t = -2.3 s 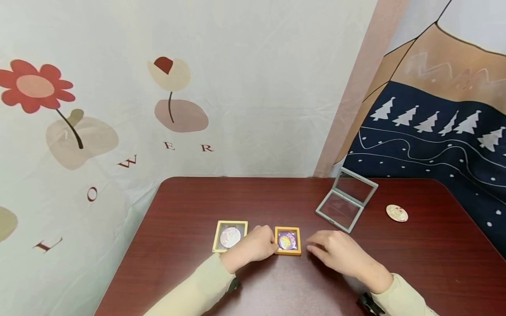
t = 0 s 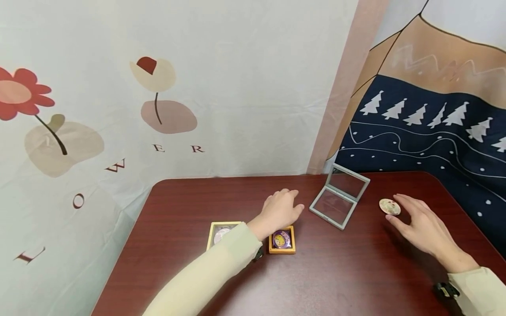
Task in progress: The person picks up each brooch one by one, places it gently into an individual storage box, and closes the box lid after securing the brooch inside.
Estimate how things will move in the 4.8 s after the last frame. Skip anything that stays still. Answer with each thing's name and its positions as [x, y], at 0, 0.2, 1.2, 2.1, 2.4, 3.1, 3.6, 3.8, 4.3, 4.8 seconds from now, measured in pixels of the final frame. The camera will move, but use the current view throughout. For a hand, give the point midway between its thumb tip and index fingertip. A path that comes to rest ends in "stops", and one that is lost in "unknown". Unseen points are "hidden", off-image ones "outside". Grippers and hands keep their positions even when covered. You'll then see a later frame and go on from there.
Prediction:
gray hinged display box: [334, 206] [334, 206] [335, 206] [335, 206] [335, 209] [337, 215] [339, 219] [340, 219] [342, 222] [343, 224]
round cream brooch with red marks: [390, 206] [390, 206] [389, 206] [394, 205] [400, 202] [401, 201] [395, 199] [392, 198] [382, 201] [366, 207]
left hand: [294, 200] [300, 198] [310, 207] [306, 208] [307, 211] [311, 219] [314, 225] [314, 226] [318, 230] [319, 235]
right hand: [386, 206] [384, 205] [385, 205] [389, 207] [394, 203] [394, 200] [388, 197] [384, 197] [374, 202] [359, 208]

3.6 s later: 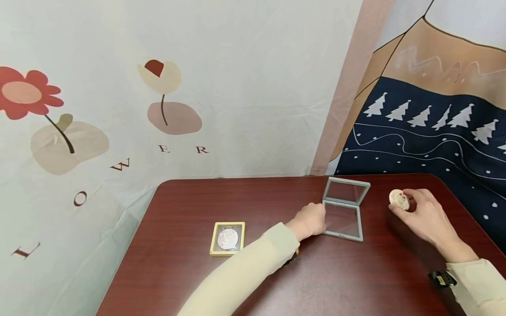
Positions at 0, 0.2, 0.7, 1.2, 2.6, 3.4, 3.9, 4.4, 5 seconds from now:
round cream brooch with red marks: [399, 200] [396, 200] [386, 203] [370, 208] [345, 223] stops
left hand: [317, 226] [317, 227] [321, 232] [322, 236] stops
right hand: [392, 199] [388, 199] [378, 203] [363, 209] [338, 223] [359, 188] [358, 192] [361, 200] [360, 213]

